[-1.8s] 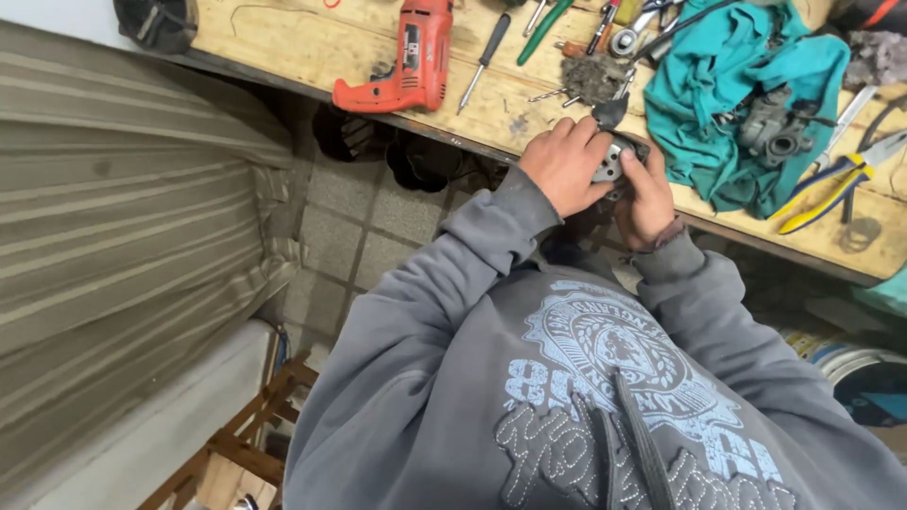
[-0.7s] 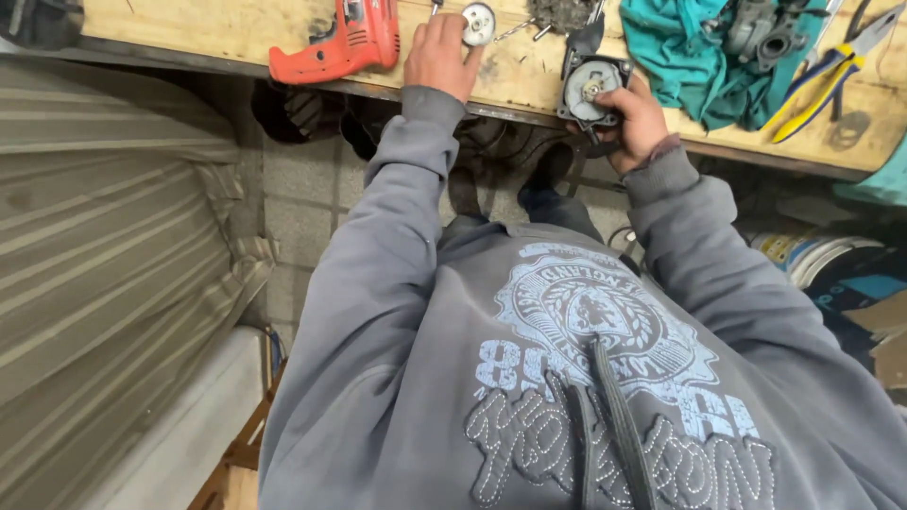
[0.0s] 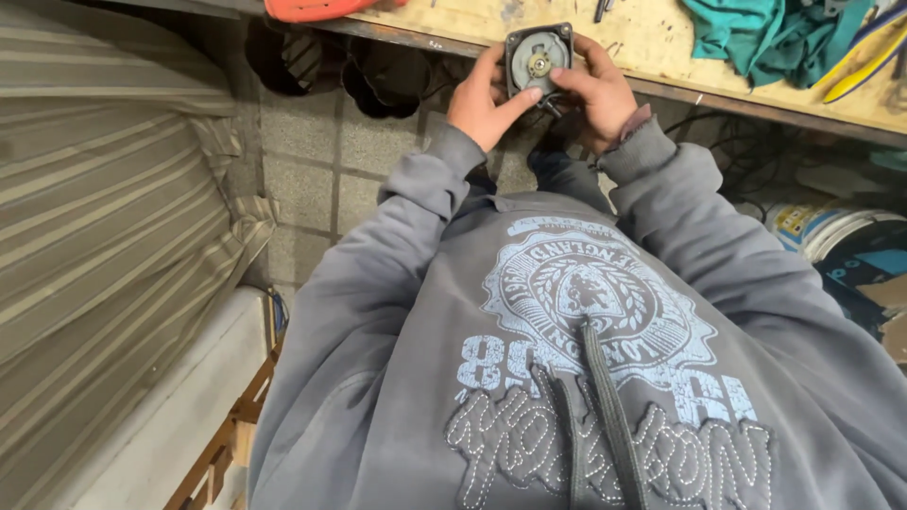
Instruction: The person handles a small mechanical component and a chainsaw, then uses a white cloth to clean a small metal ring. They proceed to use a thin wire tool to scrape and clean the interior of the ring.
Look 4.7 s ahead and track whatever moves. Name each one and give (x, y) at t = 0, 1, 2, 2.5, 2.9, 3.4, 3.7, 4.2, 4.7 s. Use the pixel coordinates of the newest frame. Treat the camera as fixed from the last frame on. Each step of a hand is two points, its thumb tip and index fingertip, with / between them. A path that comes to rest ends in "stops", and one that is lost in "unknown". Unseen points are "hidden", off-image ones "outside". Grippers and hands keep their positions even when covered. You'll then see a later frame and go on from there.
black recoil starter housing with grey pulley: (539, 61) (520, 17) (495, 9) outside outside outside outside outside outside
left hand: (536, 94)/(507, 43) (494, 11)/outside outside outside outside outside outside (675, 138)/(678, 117) (701, 124)/(703, 106)
right hand: (557, 73)/(562, 32) (611, 79)/(593, 70) (618, 95)/(599, 84) (625, 94)/(609, 86) (645, 98)/(627, 87) (660, 92)/(643, 80) (659, 102)/(656, 74) (737, 103)/(791, 61) (716, 128)/(772, 66)

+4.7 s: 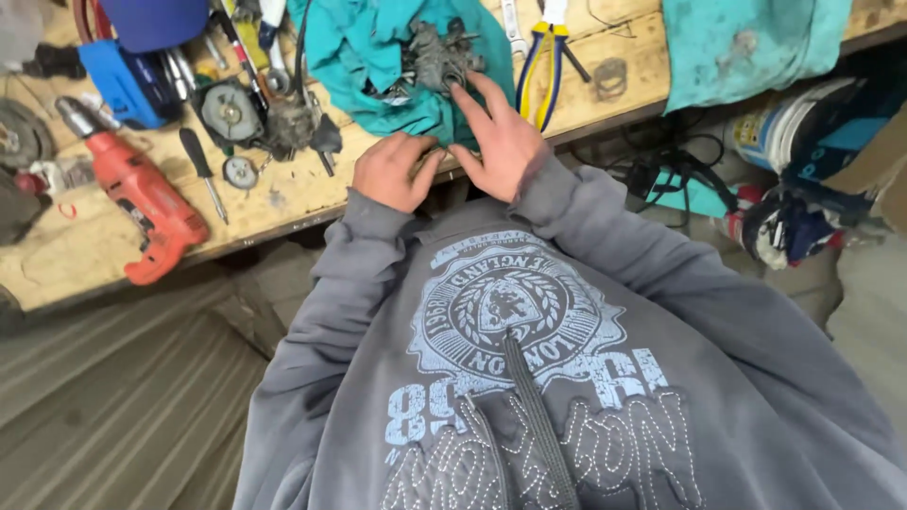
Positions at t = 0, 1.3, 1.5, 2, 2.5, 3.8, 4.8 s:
left hand: (440, 153)/(432, 139) (360, 200)/(333, 158) (357, 212)/(336, 168) (390, 260)/(384, 224) (363, 256)/(353, 226) (538, 170)/(541, 146) outside
right hand: (456, 150)/(458, 84) (413, 184)/(392, 137) (417, 197)/(398, 149) (405, 235)/(397, 199) (458, 244)/(464, 227) (656, 188)/(648, 169) outside

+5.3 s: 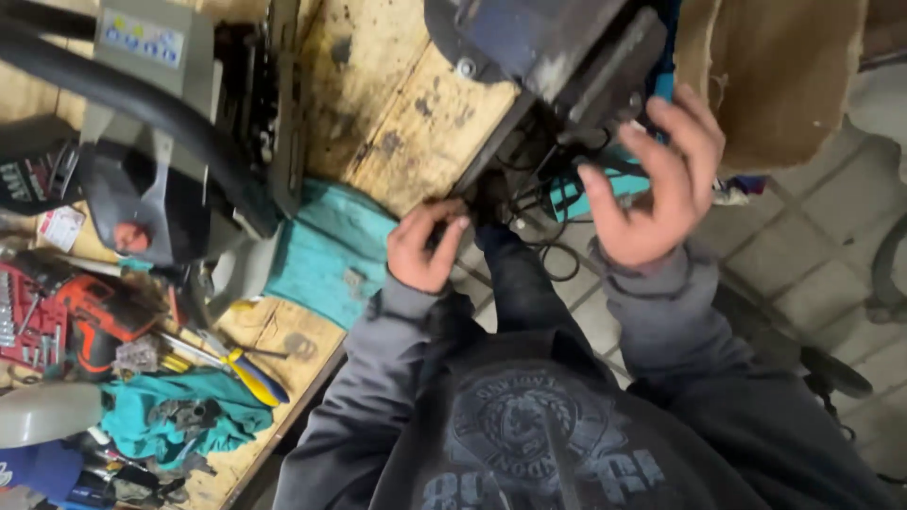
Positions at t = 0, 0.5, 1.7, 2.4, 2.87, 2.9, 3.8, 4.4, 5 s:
left hand: (460, 222)/(453, 203) (475, 203)/(469, 187) (548, 229)/(518, 163) (551, 232)/(519, 162) (551, 230)/(512, 162) (551, 231)/(511, 162) (544, 236)/(508, 165) (553, 243)/(519, 173) (556, 255)/(511, 171)
right hand: (583, 172)/(627, 134) (556, 173)/(582, 150) (550, 194)/(571, 166) (560, 195)/(580, 166) (556, 196)/(576, 169) (557, 197)/(576, 168) (558, 206)/(582, 176) (555, 202)/(580, 176) (543, 187)/(560, 160)

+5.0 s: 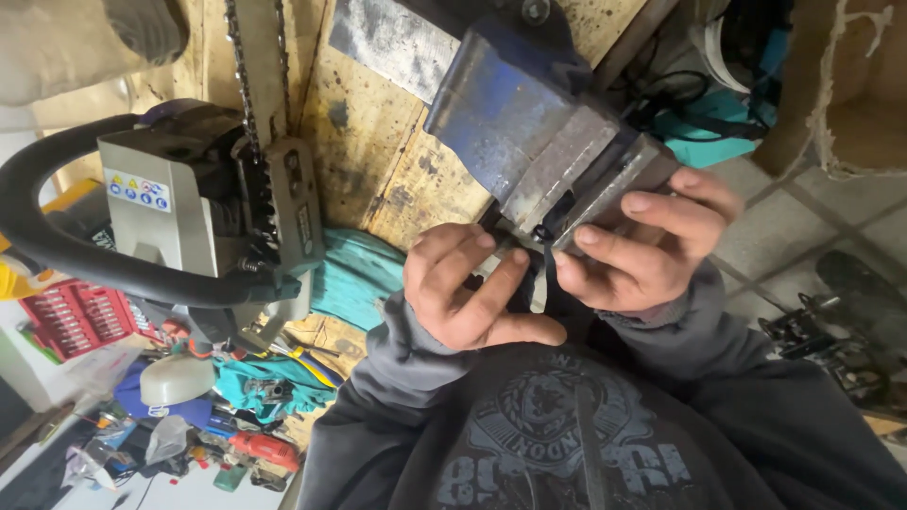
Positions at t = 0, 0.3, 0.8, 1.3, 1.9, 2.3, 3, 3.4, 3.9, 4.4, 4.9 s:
left hand: (570, 343)/(518, 255) (574, 341)/(525, 254) (570, 344)/(520, 251) (580, 366)/(517, 286) (570, 373)/(506, 279) (561, 333)/(498, 254) (559, 319)/(511, 241) (558, 321)/(510, 237) (555, 320)/(502, 232) (552, 321)/(493, 226) (527, 316)/(473, 245)
right hand: (561, 258)/(583, 235) (558, 259)/(581, 237) (563, 257)/(590, 235) (568, 263)/(591, 237) (557, 262)/(580, 229) (564, 240)/(592, 215) (567, 235)/(597, 214) (572, 226)/(605, 199) (566, 227)/(595, 199) (554, 230)/(583, 205) (584, 171)/(619, 139)

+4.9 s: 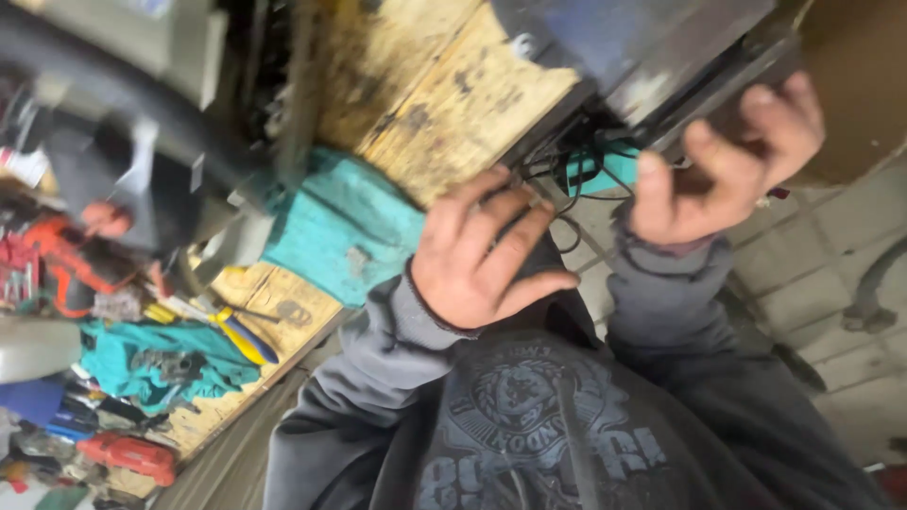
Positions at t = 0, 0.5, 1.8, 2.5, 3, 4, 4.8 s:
left hand: (575, 286)/(545, 206) (337, 287)/(315, 269) unknown
right hand: (644, 155)/(692, 130) (654, 148)/(674, 135) (294, 325)/(289, 298) (284, 334)/(264, 314) (266, 325)/(251, 306) outside outside

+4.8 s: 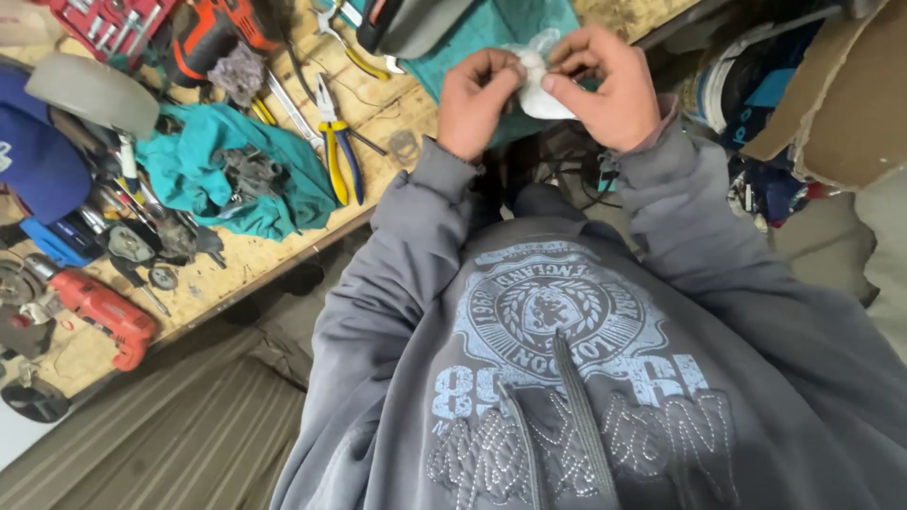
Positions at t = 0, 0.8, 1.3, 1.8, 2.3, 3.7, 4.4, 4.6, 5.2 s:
small plastic bag with white contents: (541, 82) (519, 39) (513, 52) (527, 32) outside outside outside outside (538, 24)
left hand: (518, 67)/(519, 68) (503, 35)/(505, 27) (502, 41)/(499, 22) (516, 25)/(506, 16) (532, 14)/(532, 5) outside outside (511, 13)/outside (508, 37)/(523, 11)
right hand: (548, 81)/(558, 47) (514, 45)/(518, 29) (527, 48)/(533, 39) (536, 28)/(541, 8) (552, 31)/(556, 6) outside outside outside (553, 19)/(545, 6)

